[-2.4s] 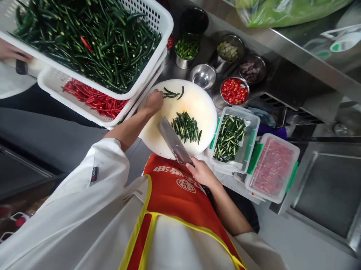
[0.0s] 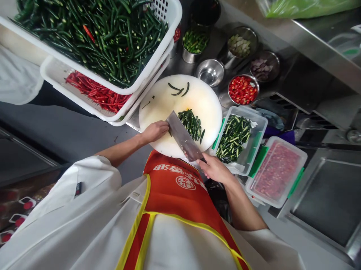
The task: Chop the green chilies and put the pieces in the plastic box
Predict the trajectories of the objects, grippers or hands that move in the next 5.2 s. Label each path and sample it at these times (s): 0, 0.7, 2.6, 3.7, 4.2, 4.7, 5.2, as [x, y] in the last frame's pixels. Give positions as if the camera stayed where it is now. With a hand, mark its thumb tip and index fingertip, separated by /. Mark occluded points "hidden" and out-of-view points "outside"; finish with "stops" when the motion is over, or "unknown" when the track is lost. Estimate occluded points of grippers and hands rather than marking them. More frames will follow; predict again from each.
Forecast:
steel cleaver: [184, 137] [186, 134] [177, 143] [184, 134] [182, 124] [176, 141] [182, 131]
curved green chili: [187, 89] [187, 89] [187, 89] [187, 89] [187, 89] [187, 88] [170, 128]
left hand: [167, 131]/[170, 132] [175, 88]/[177, 88] [177, 91]/[177, 96] [171, 129]/[172, 131] [173, 125]/[173, 126] [186, 84]/[187, 87] [168, 126]/[171, 127]
right hand: [197, 160]/[198, 164] [195, 159]/[196, 163] [191, 166]/[190, 167] [194, 158]/[196, 162] [188, 148]/[189, 151] [188, 165]/[187, 165] [190, 156]/[191, 158]

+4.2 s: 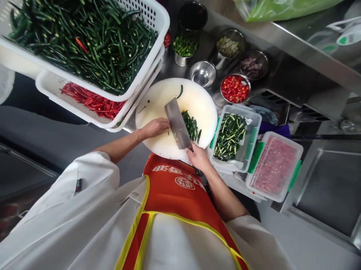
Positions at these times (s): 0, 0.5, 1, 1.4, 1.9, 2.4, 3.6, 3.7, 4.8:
steel cleaver: [178, 125] [174, 143] [179, 132] [182, 136] [196, 123] [212, 144] [236, 148] [244, 152] [256, 151]
pile of sliced green chilies: [191, 126] [191, 126] [191, 126] [191, 126] [177, 124] [195, 129] [267, 143] [272, 144] hidden
curved green chili: [180, 92] [181, 90] [167, 130] [167, 131] hidden hidden hidden hidden hidden
left hand: [170, 127]/[170, 128] [180, 87]/[181, 89] [166, 129]/[168, 130] [166, 130]/[168, 131] [166, 128]/[168, 129] [188, 121]/[184, 111] [239, 125]/[241, 112] [248, 127]/[250, 115] [224, 112]/[224, 107]
right hand: [186, 149]/[187, 152] [187, 165]/[186, 166] [189, 156]/[190, 159] [191, 157]/[193, 160] [194, 149]/[197, 154] [207, 164]/[207, 168] [225, 164]/[225, 168] [233, 165]/[233, 169] [241, 171]/[240, 175]

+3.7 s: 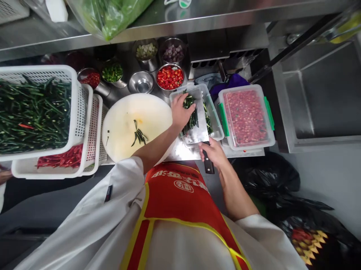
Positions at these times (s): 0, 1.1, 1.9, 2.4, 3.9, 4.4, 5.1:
steel cleaver: [199, 126] [210, 118] [155, 142] [214, 96] [153, 137] [151, 132] [149, 133]
small bunch of green chili strips: [139, 135] [139, 135] [144, 139] [201, 104] hidden hidden hidden
left hand: [193, 104]/[188, 94] [170, 103]/[169, 100] [146, 134]/[145, 129] [198, 94]/[203, 90] unknown
right hand: [197, 143]/[201, 146] [209, 143]/[213, 146] [165, 157]/[168, 158] [213, 124]/[218, 128] [158, 155]/[163, 157] [156, 151]/[162, 154] [153, 152]/[159, 153]

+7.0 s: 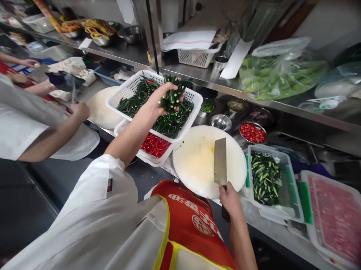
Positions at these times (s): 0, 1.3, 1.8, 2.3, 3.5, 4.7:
steel cleaver: [221, 163] [226, 167] [226, 168] [227, 170] [233, 185] outside
right hand: [220, 185]/[220, 188] [226, 189]/[226, 191] [227, 190]/[228, 193] [228, 191]/[229, 194] [226, 207]/[231, 211] outside

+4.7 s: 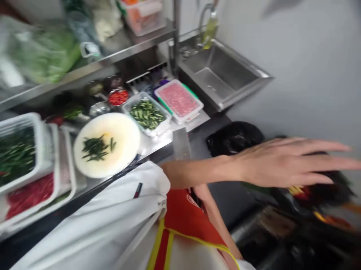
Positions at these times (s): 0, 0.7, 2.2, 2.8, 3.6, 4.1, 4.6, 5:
steel cleaver: [182, 148] [133, 146] [125, 141] [123, 143] [126, 137] [124, 140] [121, 141] [120, 142]
left hand: [318, 175]/[295, 173] [86, 148]/[90, 148] [118, 149]/[122, 148] [118, 149]/[122, 149] [118, 148]/[122, 148] [119, 148]/[124, 148] [114, 147]/[118, 148] [111, 149]/[116, 149]
right hand: [185, 176]/[188, 186] [142, 161]/[148, 161] [140, 140]/[142, 140] [138, 143]/[139, 144] [140, 138]/[142, 139] [139, 140]/[140, 141] [137, 140]/[139, 140] [136, 141]/[137, 141]

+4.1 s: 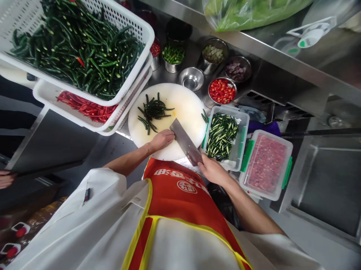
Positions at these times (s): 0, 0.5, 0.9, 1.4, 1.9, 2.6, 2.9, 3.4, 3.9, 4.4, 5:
steel cleaver: [186, 142] [182, 138] [180, 136] [190, 135] [186, 140] [184, 141] [190, 136] [186, 142] [180, 132] [179, 145] [185, 139]
left hand: [173, 138]/[175, 140] [170, 132]/[171, 135] [168, 132]/[169, 133] [172, 133]/[172, 135] [175, 136]/[176, 137] [155, 130]/[158, 130] [167, 133]/[168, 135] [173, 137]/[174, 138] [174, 137]/[175, 138] [142, 129]/[148, 127] [173, 140]/[174, 140]
right hand: [199, 162]/[197, 161] [196, 158]/[196, 157] [193, 155]/[193, 154] [200, 156]/[199, 155] [201, 160]/[200, 160] [198, 161]/[198, 161] [200, 157]/[199, 157] [202, 162]/[200, 161] [190, 151]/[190, 151] [195, 161]/[194, 163] [200, 160]/[199, 159]

